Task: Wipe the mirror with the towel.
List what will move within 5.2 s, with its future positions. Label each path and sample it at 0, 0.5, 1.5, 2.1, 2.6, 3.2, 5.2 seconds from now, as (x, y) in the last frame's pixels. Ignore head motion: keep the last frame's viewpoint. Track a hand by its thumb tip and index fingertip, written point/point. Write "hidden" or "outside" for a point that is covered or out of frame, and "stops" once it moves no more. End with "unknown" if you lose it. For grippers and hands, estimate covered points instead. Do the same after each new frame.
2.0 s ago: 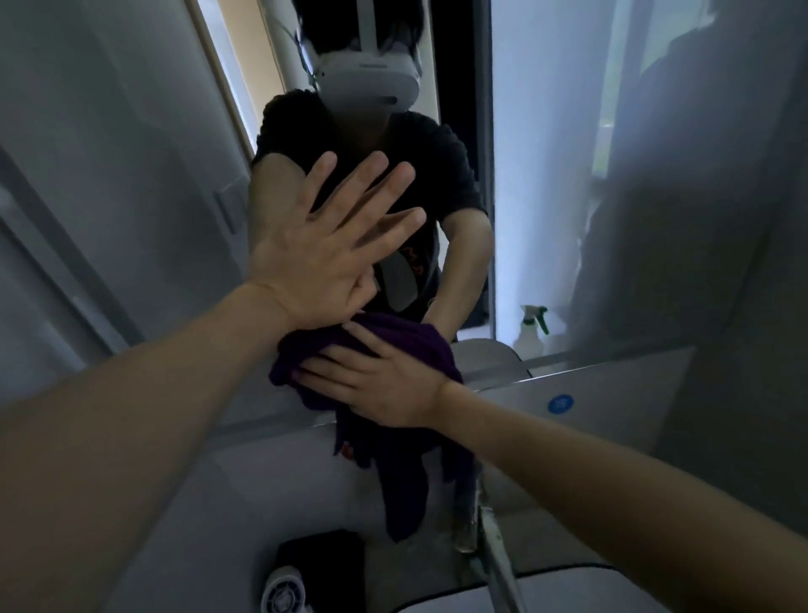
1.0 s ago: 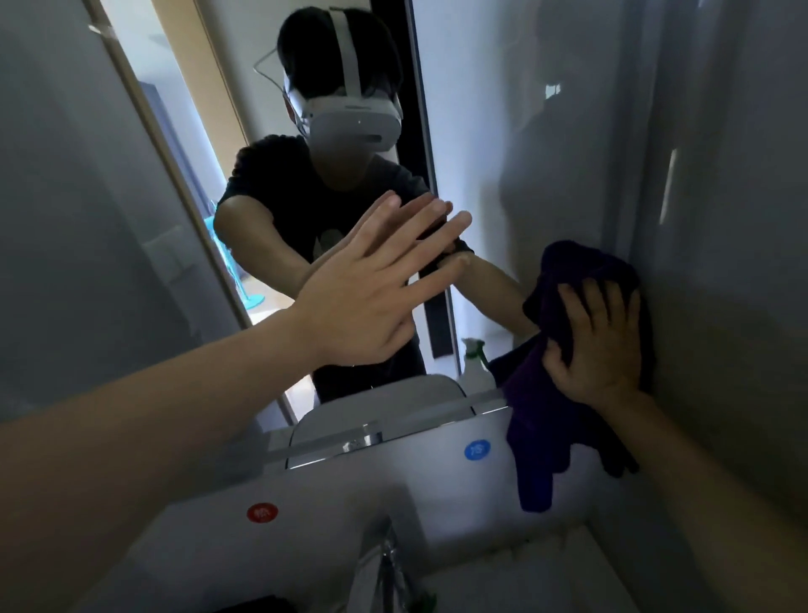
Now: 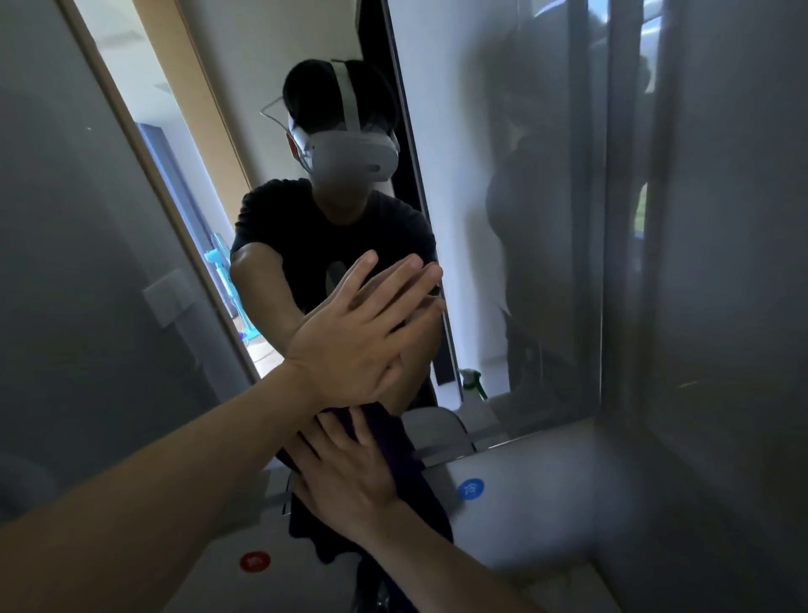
purple towel: (372, 493) (404, 492) (462, 216) (500, 390) (499, 478) (183, 177) outside
left hand: (399, 337)/(432, 285) (407, 351)/(436, 294) (347, 206)/(364, 139) (301, 296)/(325, 227) (222, 463)/(255, 398) outside (560, 292)/(619, 258)
right hand: (303, 482)/(294, 424) (375, 445)/(367, 389) (409, 88)/outside (447, 366)/(450, 259) (458, 333)/(422, 255) (57, 182)/outside (608, 304)/(628, 53)

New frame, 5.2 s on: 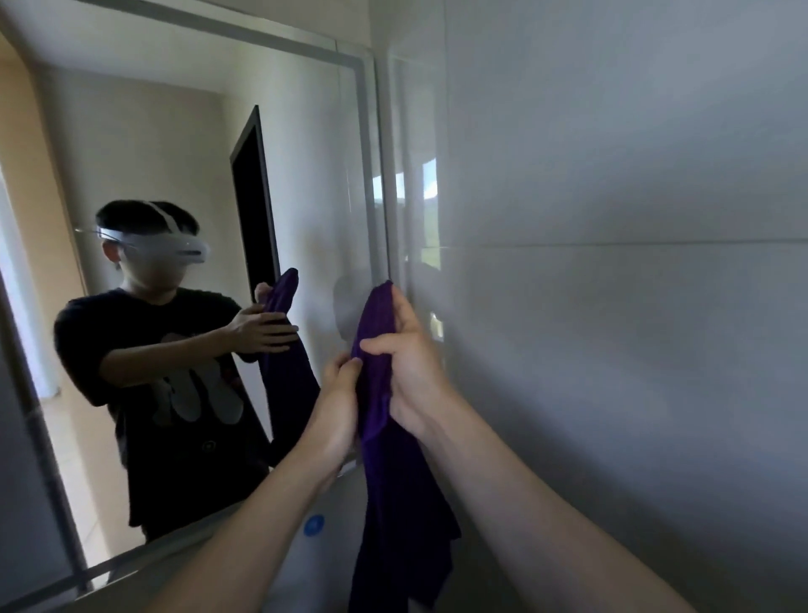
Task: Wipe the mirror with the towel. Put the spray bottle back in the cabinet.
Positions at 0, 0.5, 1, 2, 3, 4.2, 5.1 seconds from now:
purple towel: (395, 461) (386, 474) (399, 574) outside stops
left hand: (356, 357)/(376, 347) (368, 453)/(384, 446) (372, 569)/(384, 531) outside outside outside outside
right hand: (366, 358)/(372, 289) (407, 379)/(390, 307) (395, 461)/(375, 439) outside outside outside outside

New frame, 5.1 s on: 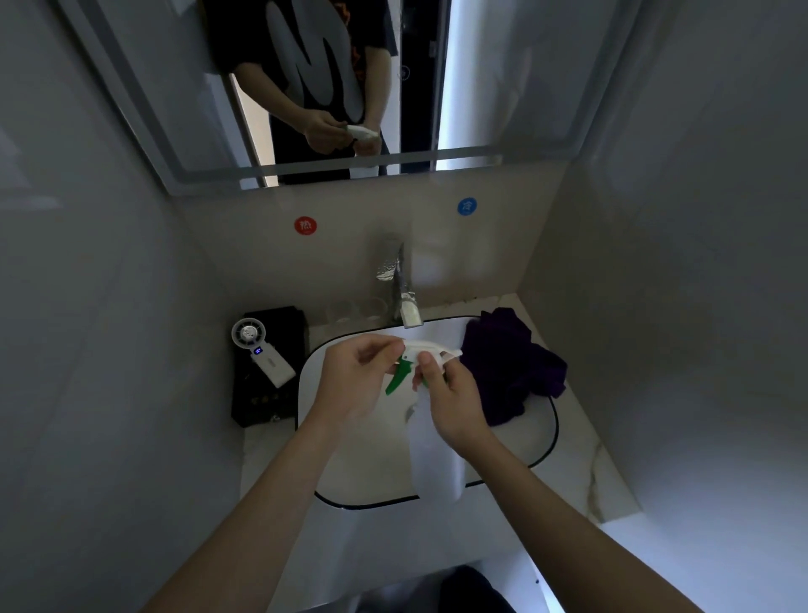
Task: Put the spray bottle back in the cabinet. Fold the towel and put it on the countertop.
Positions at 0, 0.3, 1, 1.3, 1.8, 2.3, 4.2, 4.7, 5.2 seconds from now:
white spray bottle with green trigger: (434, 432) (433, 432) (585, 545) outside outside outside hidden hidden hidden
left hand: (394, 349)/(403, 349) (399, 336)/(411, 364) (524, 399)/(537, 428) (614, 495)/(644, 522) outside outside outside/(490, 588) (561, 607)/outside (545, 514)/(568, 519)
right hand: (423, 352)/(414, 379) (425, 356)/(414, 378) (552, 420)/(536, 442) (640, 514)/(621, 547) outside outside (500, 550)/(523, 515) outside (596, 468)/(590, 463)

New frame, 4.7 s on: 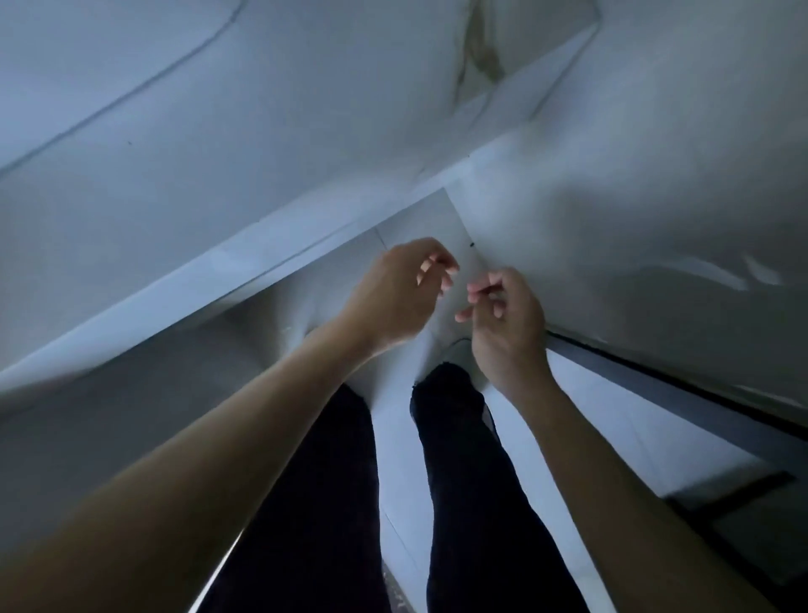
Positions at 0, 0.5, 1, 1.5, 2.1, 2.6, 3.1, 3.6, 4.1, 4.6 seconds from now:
left hand: (433, 267)/(454, 276) outside unknown
right hand: (487, 299)/(472, 294) outside outside unknown

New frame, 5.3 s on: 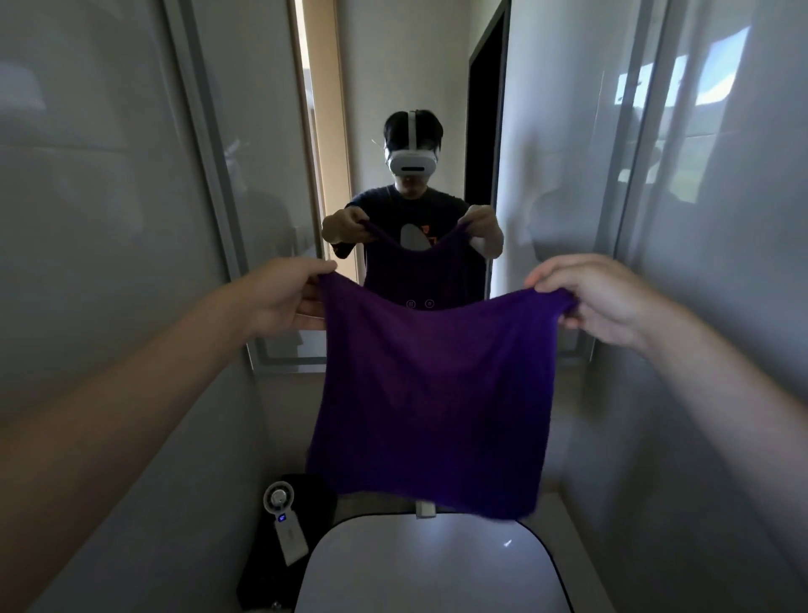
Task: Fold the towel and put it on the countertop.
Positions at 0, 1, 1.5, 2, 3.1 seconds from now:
purple towel: (436, 398) (368, 399) (294, 442) outside outside
left hand: (338, 270)/(342, 284) (325, 285)/(328, 284) (265, 327)/(290, 330) (245, 561)/(282, 562) outside
right hand: (538, 291)/(525, 286) (408, 312)/(408, 305) (318, 499)/(295, 479) (275, 525)/(264, 539) (269, 588)/(277, 579)

